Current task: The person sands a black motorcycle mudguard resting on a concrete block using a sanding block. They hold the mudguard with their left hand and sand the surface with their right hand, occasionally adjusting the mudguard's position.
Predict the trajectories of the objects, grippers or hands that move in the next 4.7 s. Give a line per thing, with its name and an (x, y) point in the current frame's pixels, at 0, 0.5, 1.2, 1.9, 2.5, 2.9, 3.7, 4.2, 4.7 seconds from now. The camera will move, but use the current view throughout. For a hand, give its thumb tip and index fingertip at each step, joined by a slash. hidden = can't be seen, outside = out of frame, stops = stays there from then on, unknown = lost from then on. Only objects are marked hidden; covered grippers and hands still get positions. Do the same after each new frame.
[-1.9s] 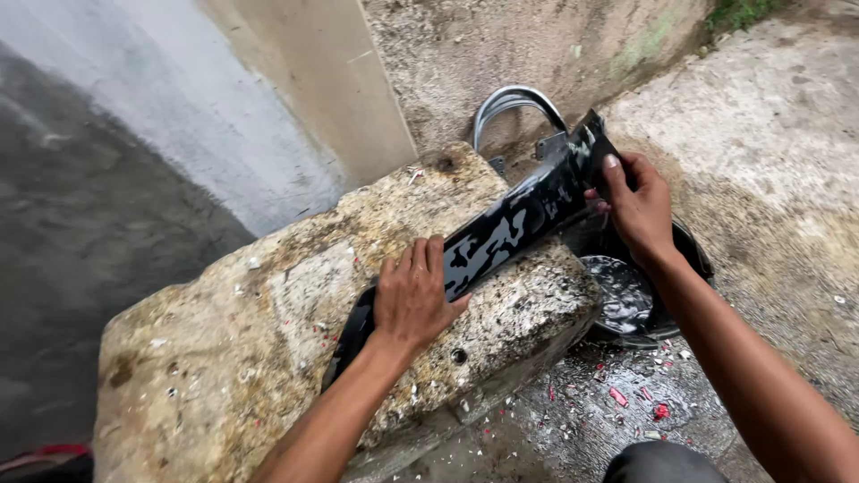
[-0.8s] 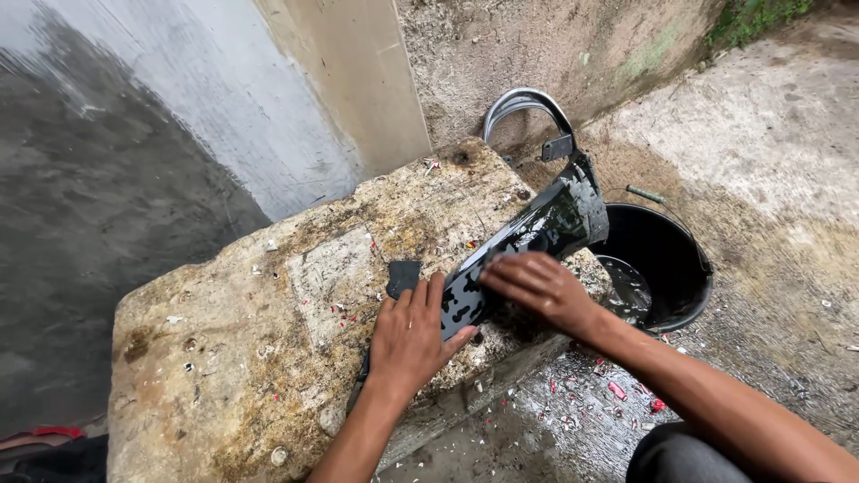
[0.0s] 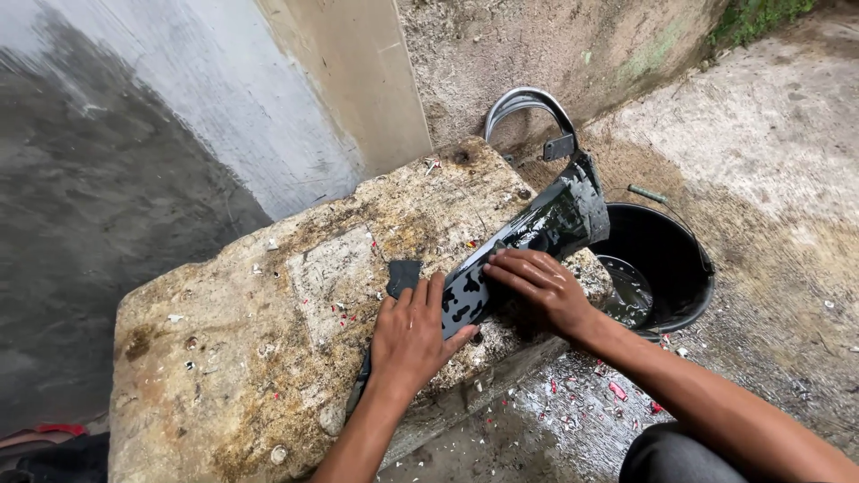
right hand: (499, 290)/(486, 267) (491, 298)/(476, 281) (508, 286)/(484, 273) (507, 280)/(486, 265) (500, 287)/(482, 271) (500, 290)/(484, 267) (500, 305)/(476, 288) (499, 294)/(484, 275) (500, 300)/(481, 283)

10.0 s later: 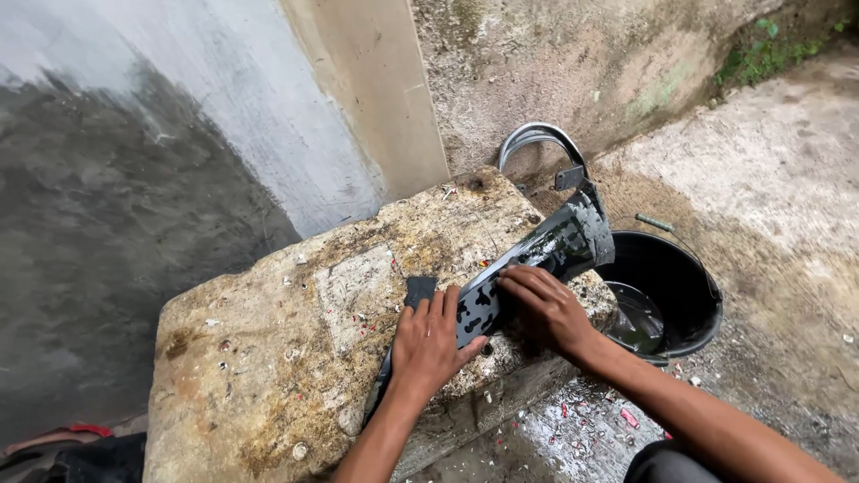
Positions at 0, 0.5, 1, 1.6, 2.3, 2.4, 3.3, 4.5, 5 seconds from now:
small dark sanding block: (510, 271) (498, 288) (507, 272) (510, 270) (509, 275) (496, 295) (498, 290) (498, 288) (510, 270)
right hand: (503, 309)/(500, 279) (500, 318)/(487, 299) (502, 305)/(495, 282) (508, 301)/(501, 276) (511, 301)/(496, 283) (502, 317)/(484, 304) (499, 313)/(485, 301) (504, 314)/(488, 301) (513, 298)/(496, 281)

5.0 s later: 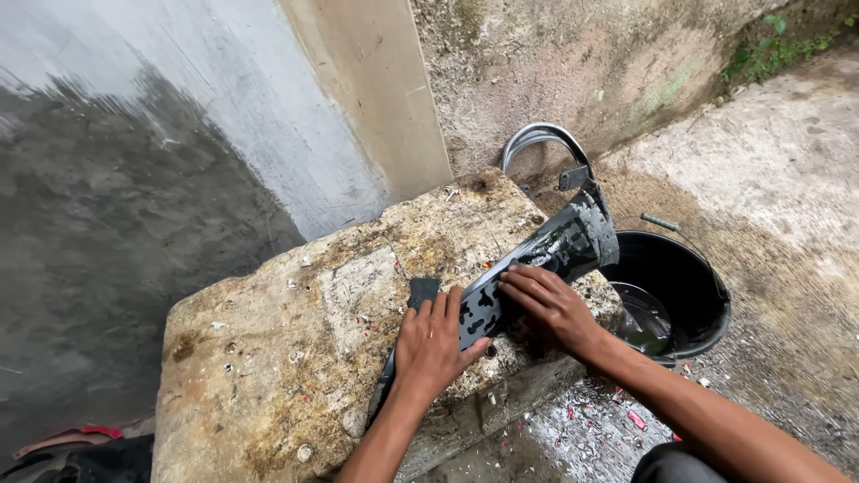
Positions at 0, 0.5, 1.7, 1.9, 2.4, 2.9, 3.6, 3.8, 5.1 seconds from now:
small dark sanding block: (514, 272) (503, 289) (505, 288) (514, 274) (503, 287) (506, 287) (498, 295) (523, 263) (563, 242)
right hand: (517, 300)/(500, 283) (511, 314)/(492, 300) (512, 313)/(493, 299) (516, 300)/(501, 282) (510, 311)/(493, 297) (513, 312)/(492, 298) (508, 316)/(487, 298) (523, 291)/(506, 269) (564, 262)/(552, 235)

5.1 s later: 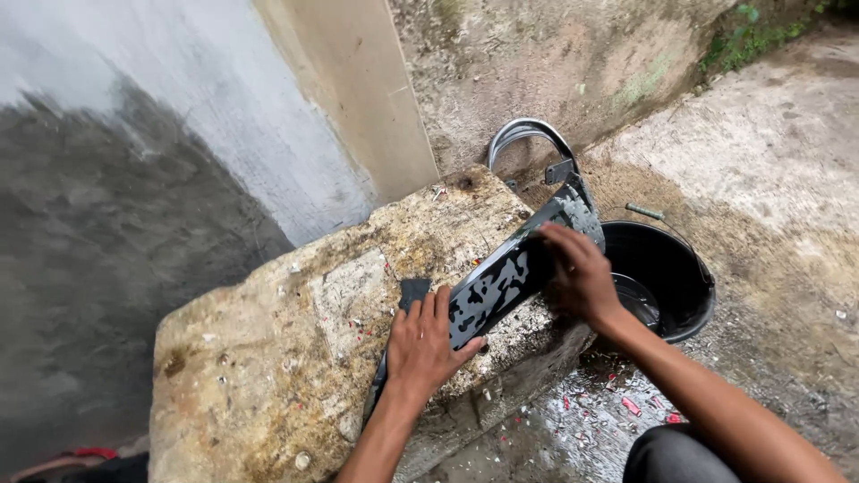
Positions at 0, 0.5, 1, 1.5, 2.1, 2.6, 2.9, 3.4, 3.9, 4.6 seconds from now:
black motorcycle mudguard: (478, 299) (459, 312) (417, 330) (407, 343) (423, 343) (421, 341) (421, 335) (424, 333) (427, 343) (424, 343)
small dark sanding block: (550, 236) (600, 235) (591, 238) (532, 267) (470, 338) (460, 339) (527, 324) (522, 327) (502, 340) (487, 309)
left hand: (478, 338)/(442, 291) (456, 348)/(423, 300) (416, 368)/(378, 310) (412, 385)/(373, 324) (439, 371)/(402, 321) (438, 368)/(424, 307) (441, 363)/(452, 326) (445, 366)/(460, 332) (446, 368)/(403, 319) (440, 371)/(399, 320)
right hand: (551, 256)/(539, 230) (583, 236)/(585, 220) (584, 243)/(584, 230) (535, 280)/(524, 262) (469, 360)/(452, 340) (456, 361)/(442, 341) (517, 315)/(513, 302) (501, 322)/(510, 304) (490, 333)/(485, 317) (479, 320)/(472, 298)

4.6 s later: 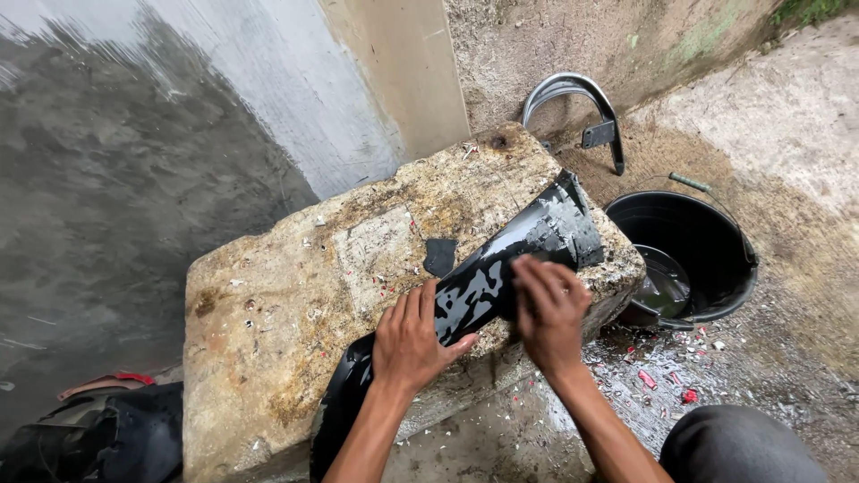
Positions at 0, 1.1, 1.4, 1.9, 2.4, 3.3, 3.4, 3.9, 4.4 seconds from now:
small dark sanding block: (523, 275) (519, 249) (511, 263) (505, 274) (503, 278) (508, 264) (502, 284) (497, 294) (507, 270)
right hand: (514, 286)/(509, 263) (525, 267)/(504, 259) (515, 283)/(496, 274) (515, 297)/(497, 294) (514, 296)/(494, 294) (514, 293)/(496, 283) (508, 309)/(490, 304) (507, 317)/(487, 314) (517, 291)/(497, 285)

